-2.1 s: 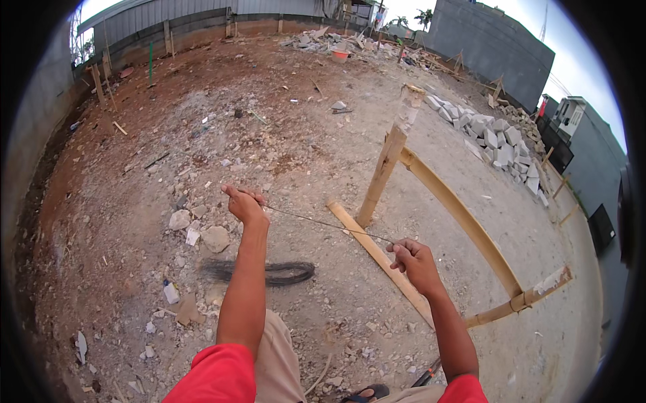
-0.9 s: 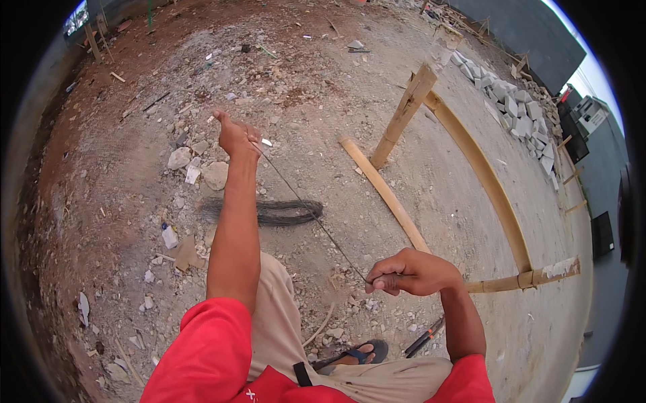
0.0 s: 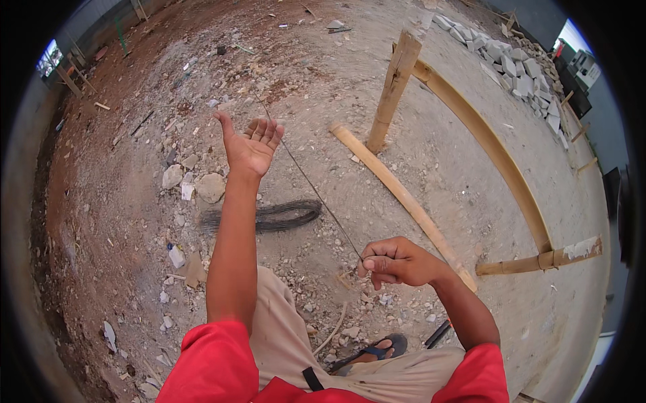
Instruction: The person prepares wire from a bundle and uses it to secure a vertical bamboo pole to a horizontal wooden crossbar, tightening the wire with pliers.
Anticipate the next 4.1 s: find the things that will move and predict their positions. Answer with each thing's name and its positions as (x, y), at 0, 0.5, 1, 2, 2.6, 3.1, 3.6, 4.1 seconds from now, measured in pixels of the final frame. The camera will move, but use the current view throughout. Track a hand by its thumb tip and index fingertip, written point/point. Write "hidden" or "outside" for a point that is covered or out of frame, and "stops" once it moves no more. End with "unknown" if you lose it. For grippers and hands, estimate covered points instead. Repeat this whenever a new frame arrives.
twisted length of tie wire: (315, 191) (334, 233) (125, 291) hidden (296, 91) (455, 181) (464, 239) (439, 185)
left hand: (218, 116)/(253, 122) (293, 186)/(306, 189) (106, 208)/(139, 232) unknown
right hand: (367, 263)/(363, 276) (401, 320)/(382, 337) outside unknown

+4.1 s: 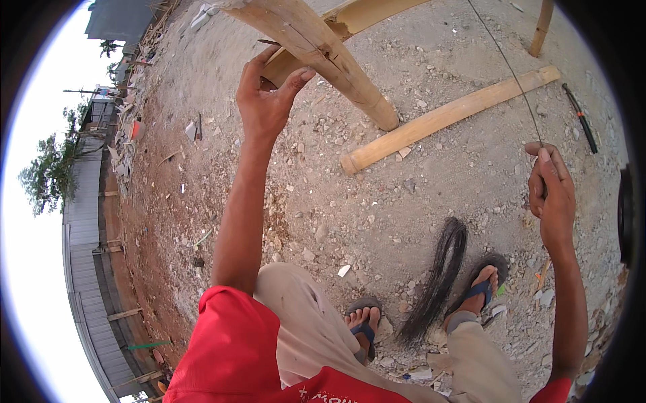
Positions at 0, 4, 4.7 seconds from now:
twisted length of tie wire: (513, 73) (486, 114) (350, 48)
left hand: (312, 78)/(281, 54) (315, 71)/(289, 67) (336, 75)/(298, 66)
right hand: (543, 149)/(527, 148) (519, 201)/(508, 192) (407, 90)/(401, 87)

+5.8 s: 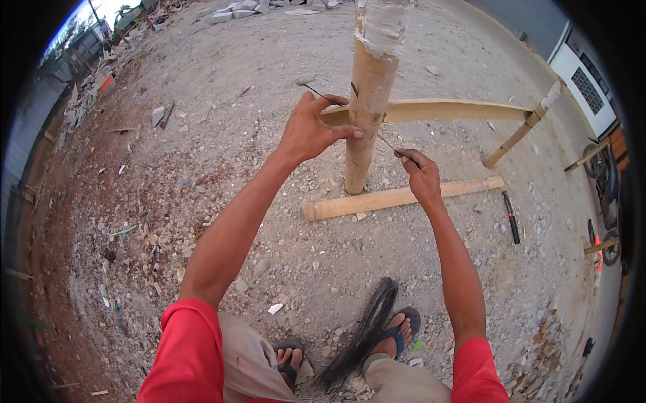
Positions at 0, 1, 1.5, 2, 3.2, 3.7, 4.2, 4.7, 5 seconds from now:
twisted length of tie wire: (361, 121) (379, 138) (381, 137) (377, 110) (349, 148) (340, 153) (355, 150) (360, 145) (364, 144)
left hand: (360, 140)/(341, 104) (358, 135)/(343, 105) (354, 131)/(343, 103) (353, 138)/(344, 109) (343, 155)/(330, 111) (335, 158)/(326, 111) (345, 159)/(332, 117) stops
right hand: (404, 159)/(398, 152) (411, 172)/(405, 167) (404, 164)/(401, 159) (400, 84)/(405, 87) (333, 109)/(328, 99) (313, 139)/(297, 131) (378, 172)/(366, 172) (360, 119)/(334, 109) (362, 126)/(343, 107)

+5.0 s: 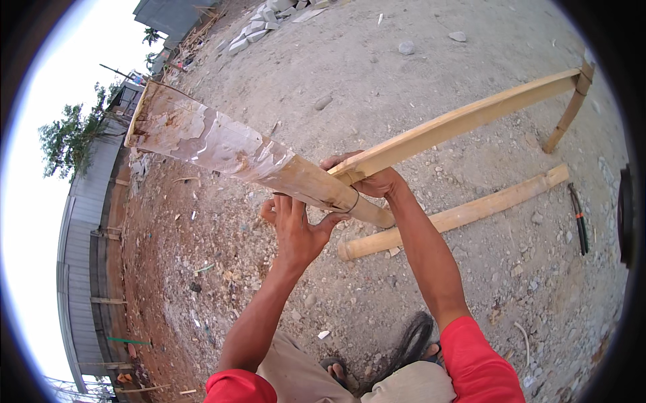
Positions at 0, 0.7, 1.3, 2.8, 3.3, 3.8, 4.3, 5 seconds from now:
twisted length of tie wire: (357, 199) (350, 198) (344, 200) (344, 211) stops
folded bundle of dark wire: (410, 346) (410, 346) (410, 346) (374, 306) (184, 281) (255, 287) (242, 285) (240, 286)
left hand: (343, 217)/(313, 181) (340, 215)/(308, 180) (319, 208)/(298, 174) (275, 210)/(261, 170) (167, 301)/(194, 287) (260, 295)/(275, 298) (250, 290)/(264, 290) (245, 289)/(262, 290)
right hand: (349, 182)/(325, 164) (340, 197)/(335, 190) (450, 241)/(448, 227) (366, 308)/(332, 290) (183, 300)/(163, 291) (269, 322)/(268, 299) (259, 306)/(263, 295) (253, 306)/(257, 297)

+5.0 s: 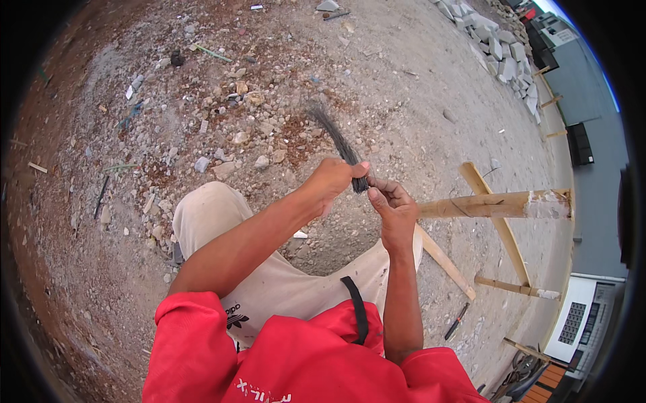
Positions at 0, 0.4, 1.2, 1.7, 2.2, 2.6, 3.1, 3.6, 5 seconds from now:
folded bundle of dark wire: (341, 144) (343, 121) (356, 98) (360, 101) (359, 99) (346, 93) (322, 71) (309, 76) (316, 133)
thin strand of tie wire: hidden hidden hidden hidden hidden (380, 151) (368, 140) (370, 155) hidden
left hand: (368, 163)/(362, 174) (369, 147)/(371, 162) (378, 150)/(371, 161) (379, 151)/(376, 159) (380, 138)/(380, 142) (372, 120)/(374, 127) (347, 93)/(350, 102) (326, 86)/(329, 96) (279, 77)/(296, 79)
right hand: (373, 188)/(371, 181) (388, 174)/(386, 174) (383, 165)/(387, 168) (384, 165)/(386, 170) (392, 151)/(390, 155) (373, 167)/(378, 167) (369, 172)/(378, 165) (403, 216)/(407, 200) (350, 173)/(348, 153)

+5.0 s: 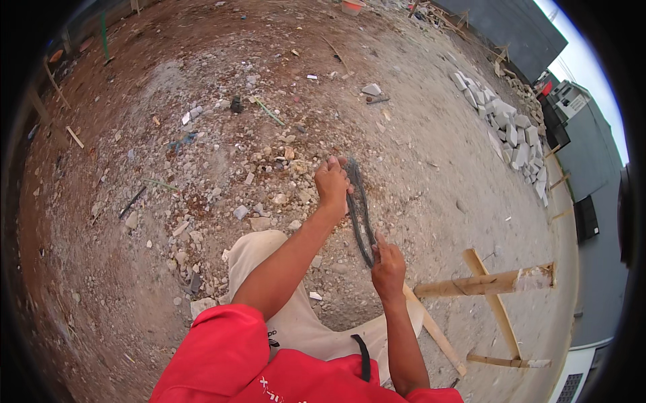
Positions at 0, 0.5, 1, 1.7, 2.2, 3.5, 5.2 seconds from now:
folded bundle of dark wire: (359, 214) (363, 213) (366, 214) (361, 214) (363, 221) (371, 226) (369, 215)
thin strand of tie wire: hidden hidden (281, 136) (367, 206) (374, 211) (401, 222) (417, 234)
left hand: (336, 159)/(349, 164) (332, 152)/(345, 154) (286, 134)/(296, 129) (371, 177)/(376, 185) (373, 181)/(379, 189) (385, 182)/(383, 182) (402, 220)/(402, 233)
right hand: (376, 250)/(377, 233) (375, 231)/(375, 217) (385, 224)/(386, 216) (365, 218)/(357, 216) (370, 223)/(363, 220) (426, 242)/(427, 231) (448, 242)/(440, 226)

